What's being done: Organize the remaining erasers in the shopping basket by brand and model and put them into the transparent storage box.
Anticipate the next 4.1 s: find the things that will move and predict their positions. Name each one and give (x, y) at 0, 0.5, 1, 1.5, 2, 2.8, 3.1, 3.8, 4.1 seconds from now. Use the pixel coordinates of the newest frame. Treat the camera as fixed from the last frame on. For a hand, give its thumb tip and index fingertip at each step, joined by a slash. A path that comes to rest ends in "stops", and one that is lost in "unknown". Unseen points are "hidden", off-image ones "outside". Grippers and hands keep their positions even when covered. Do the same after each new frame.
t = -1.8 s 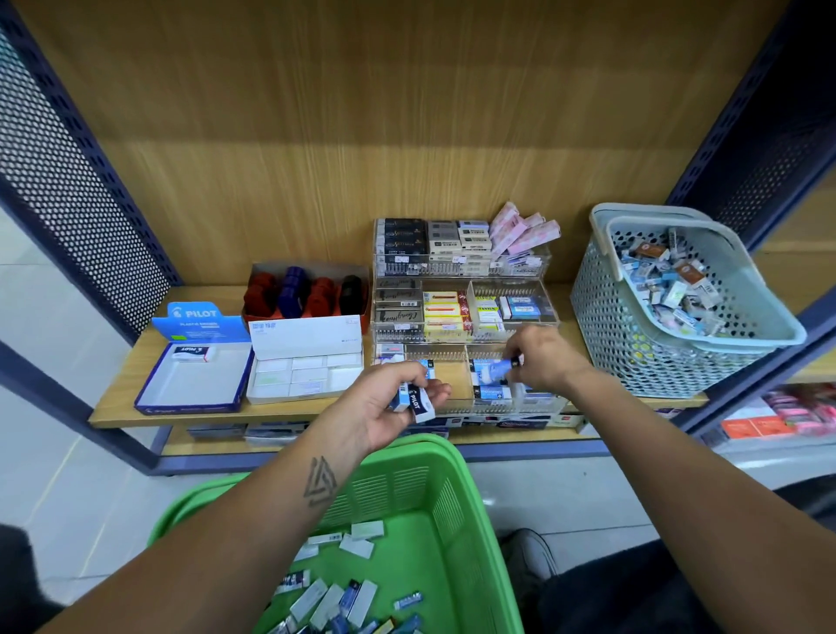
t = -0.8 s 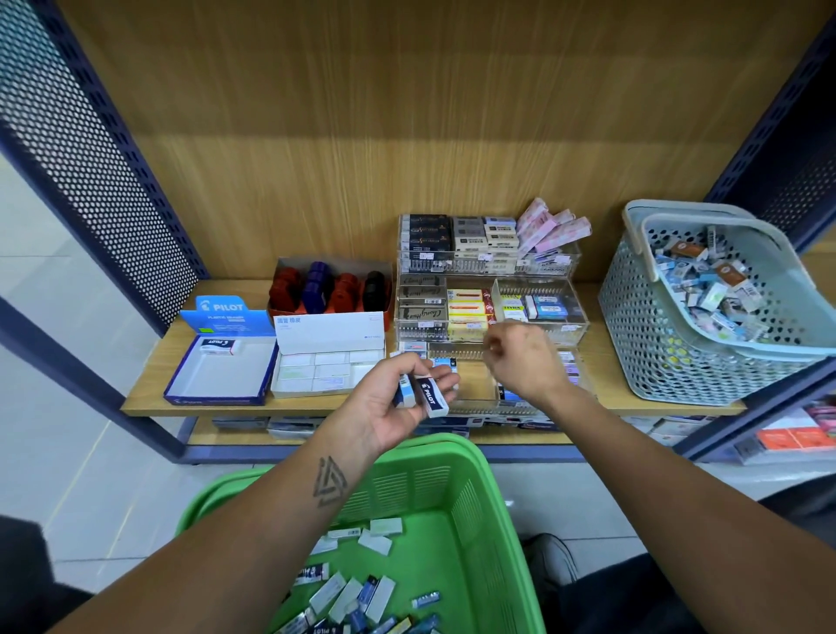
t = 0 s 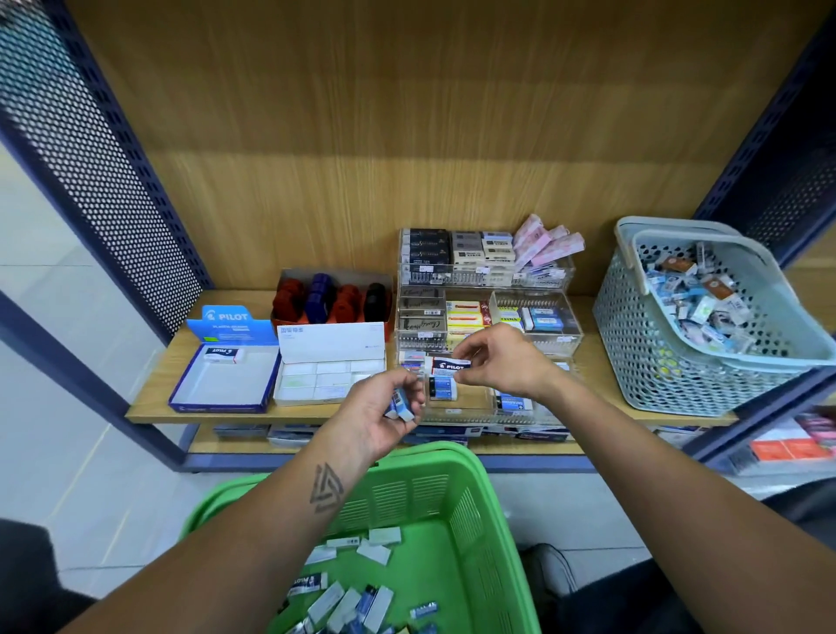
navy and white Pilot eraser: (449, 365) (290, 357) (223, 364) stops
light blue and white eraser: hidden hidden hidden hidden (325, 368) (417, 357) (427, 353) (455, 336) (438, 343)
light blue and white eraser: (401, 405) (249, 394) (268, 390) (289, 385) (310, 381) (432, 388) (440, 379) (424, 365) (426, 364)
left hand: (411, 386)/(414, 379) (253, 377)/(248, 372) (212, 423)/(211, 407) (206, 419)/(216, 403) (335, 401)/(339, 361) (435, 372)/(438, 363) (439, 360)/(452, 353) (429, 386)/(430, 357) (426, 379)/(426, 357)
right hand: (451, 376)/(449, 361) (304, 360)/(299, 354) (244, 361)/(236, 366) (233, 357)/(227, 354) (344, 380)/(327, 358) (437, 363)/(434, 350) (440, 383)/(436, 346) (464, 354)/(459, 328) (452, 356)/(449, 332)

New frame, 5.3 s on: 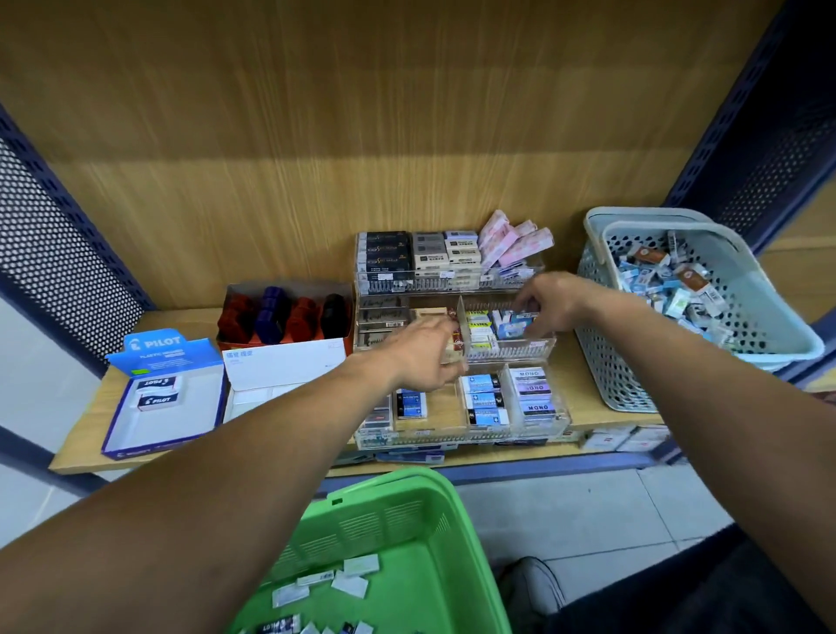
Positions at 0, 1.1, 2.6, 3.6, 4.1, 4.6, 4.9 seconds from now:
left hand: (464, 365)/(451, 319) (460, 371)/(454, 330) (458, 375)/(453, 331) (458, 378)/(454, 331) stops
right hand: (523, 337)/(517, 310) (518, 328)/(511, 327) (514, 340)/(502, 333) (509, 317)/(498, 318) (516, 331)/(506, 332) (528, 327)/(514, 342) (523, 324)/(513, 336)

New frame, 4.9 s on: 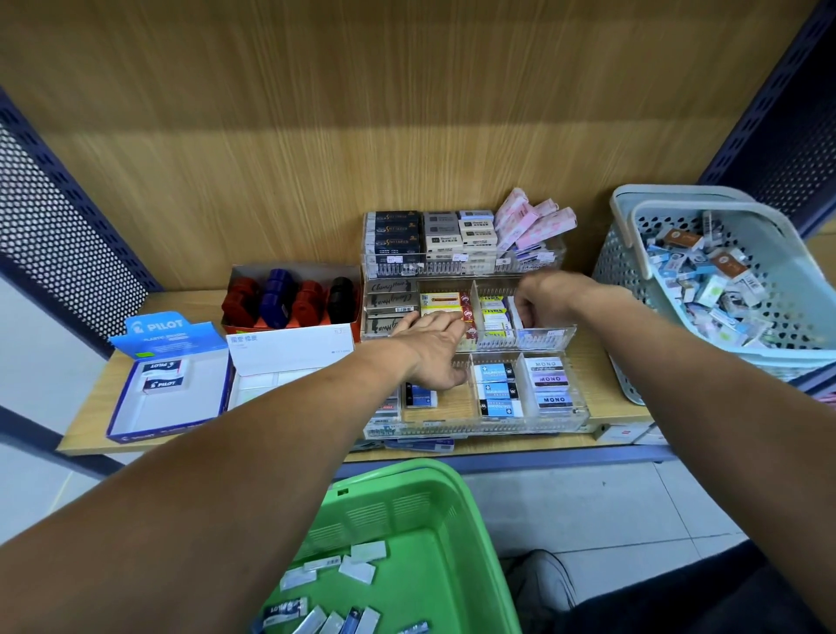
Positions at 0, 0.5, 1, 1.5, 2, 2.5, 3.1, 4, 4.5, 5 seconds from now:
left hand: (468, 371)/(465, 319) (413, 354)/(418, 337) (271, 552)/(289, 537) outside/(300, 630) outside/(305, 628) outside outside (326, 575)/(339, 527) (330, 569)/(333, 565) (320, 562)/(326, 555)
right hand: (541, 311)/(529, 324) (446, 306)/(427, 311) (354, 564)/(349, 565) outside/(359, 612) outside outside outside (359, 576)/(360, 552) (343, 593)/(339, 568) (328, 562)/(336, 554)

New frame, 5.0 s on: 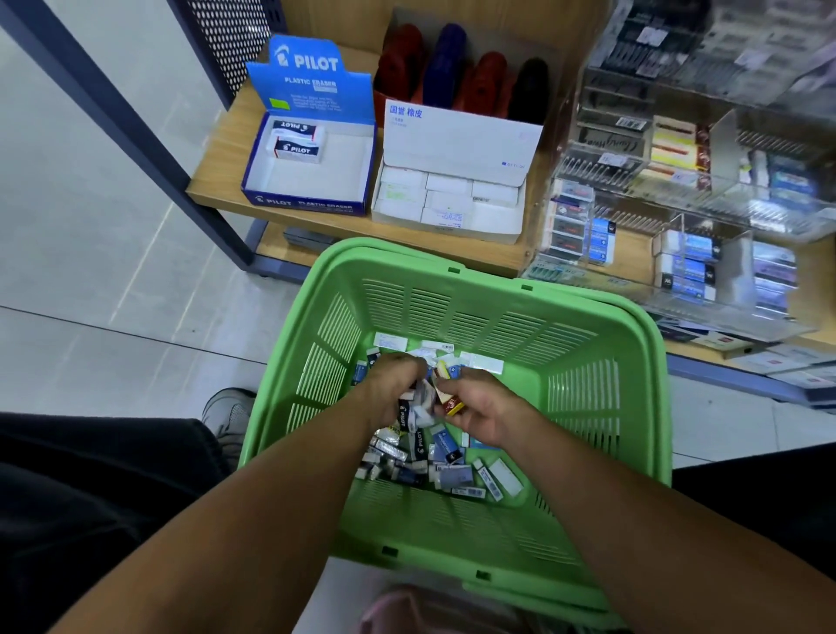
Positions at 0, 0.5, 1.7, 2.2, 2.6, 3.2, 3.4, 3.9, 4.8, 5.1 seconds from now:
yellow sleeved eraser: (451, 404) (476, 385) (688, 55) (691, 41) (705, 127) (677, 123) hidden hidden hidden hidden
blue eraser with black band: hidden hidden (663, 75) (660, 77) (645, 94) (666, 71) (659, 79) (736, 224) (708, 244) hidden
navy and white Pilot eraser: hidden hidden (557, 166) (577, 173) (556, 181) (562, 176) (553, 181) (566, 247) (583, 288) (577, 283)
long pale blue eraser: hidden hidden (552, 93) (572, 116) (553, 131) (560, 129) (554, 135) (577, 202) (592, 235) (581, 225)
left hand: (425, 381)/(430, 377) (458, 349)/(455, 365) (653, 23)/(649, 43) (658, 61)/(635, 75) (632, 79)/(594, 90) (639, 72)/(627, 77) (635, 79)/(621, 83) (668, 149)/(643, 164) (698, 175)/(674, 211) (691, 161)/(669, 198)
right hand: (433, 384)/(437, 379) (458, 367)/(451, 370) (706, 40)/(688, 51) (698, 76)/(681, 62) (727, 147)/(721, 124) (714, 131)/(711, 119) (706, 83)/(667, 60) (777, 225)/(752, 203) (750, 236)/(717, 226) (657, 197)/(651, 157)

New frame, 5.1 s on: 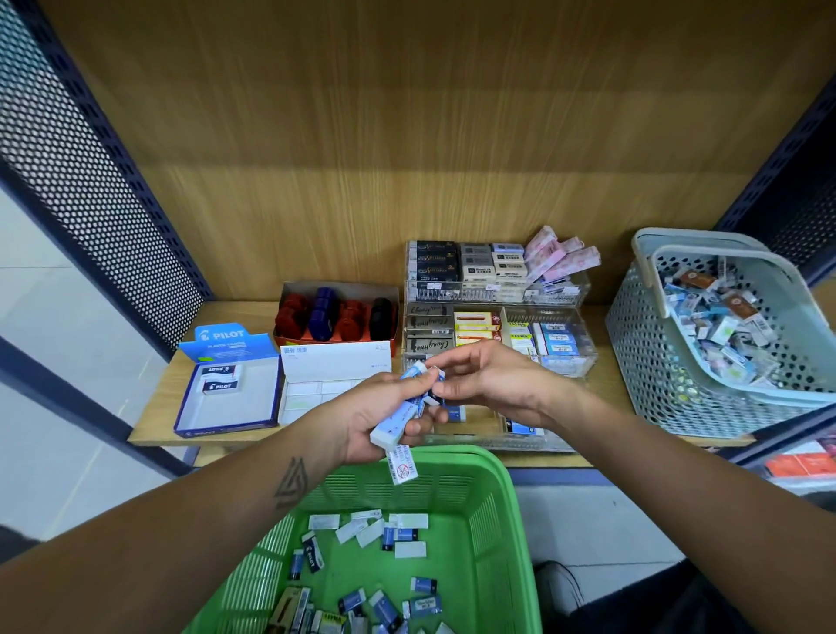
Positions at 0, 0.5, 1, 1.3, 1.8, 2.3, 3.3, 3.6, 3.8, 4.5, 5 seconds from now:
small blue and black eraser: (432, 391) (428, 375) (454, 423) stops
small blue and black eraser: hidden (398, 367) (387, 375) (388, 378) (405, 397) (419, 406) (466, 425) (467, 427) (467, 428) hidden hidden
navy and white Pilot eraser: (401, 463) (392, 458) (382, 464) (380, 469) (377, 481) (364, 478) (374, 473) (369, 472) (372, 473) (369, 479) (378, 475)
long pale blue eraser: (395, 424) (389, 417) (381, 425) (381, 430) (384, 443) (372, 445) (378, 436) (374, 435) (377, 437) (374, 443) (380, 435)
left hand: (442, 375)/(444, 393) (422, 377)/(429, 396) (411, 382)/(420, 409) (412, 389)/(420, 416) (430, 424)/(427, 429) (420, 416)/(418, 425) (413, 399)/(415, 423) (406, 403)/(410, 422) (408, 405)/(412, 423) (404, 414)/(410, 432) (405, 407)/(415, 422)
right hand: (435, 396)/(423, 375) (439, 377)/(426, 357) (464, 429)/(461, 417) (455, 424)/(459, 411) (416, 410)/(395, 391) (423, 406)/(412, 387) (482, 418)/(460, 417) (486, 417)/(465, 425) (488, 424)/(471, 426) (467, 431)/(472, 419) (460, 431)/(465, 409)

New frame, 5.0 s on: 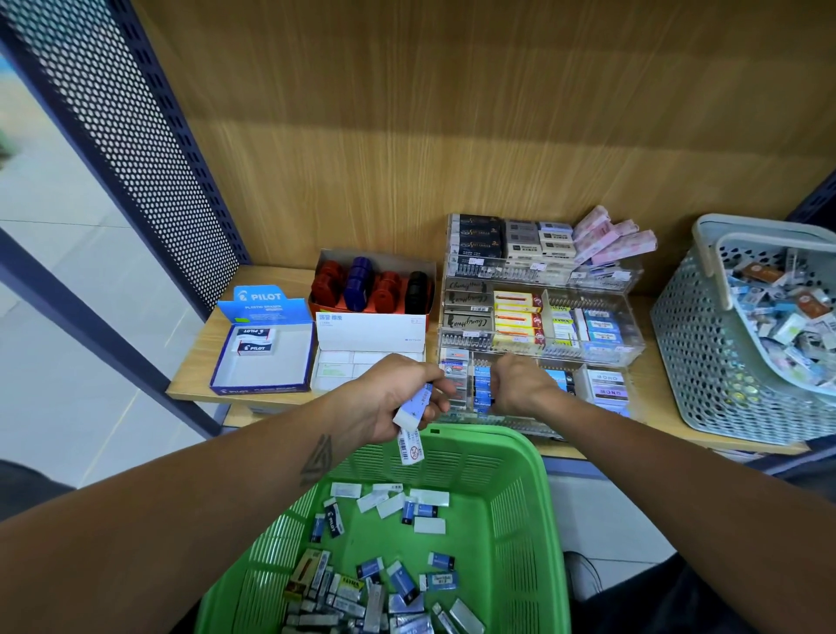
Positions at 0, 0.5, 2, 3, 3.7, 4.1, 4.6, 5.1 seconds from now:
navy and white Pilot eraser: (410, 446) (414, 408) (508, 365) (472, 350) (247, 356) stops
long pale blue eraser: (414, 407) (409, 375) (445, 410) (405, 409) hidden hidden (357, 361) (492, 356)
left hand: (441, 380)/(451, 396) (399, 329)/(418, 338) (495, 374)/(490, 362) (431, 392)/(434, 386) (207, 372)/(199, 370) (214, 380)/(211, 375) (365, 343)/(368, 337) (487, 343)/(487, 336)
right hand: (491, 412)/(498, 390) (427, 425)/(414, 391) (514, 381)/(512, 352) (482, 364)/(479, 343) (273, 357)/(265, 354) (275, 356)/(269, 352) (382, 372)/(372, 362) (496, 388)/(498, 346)

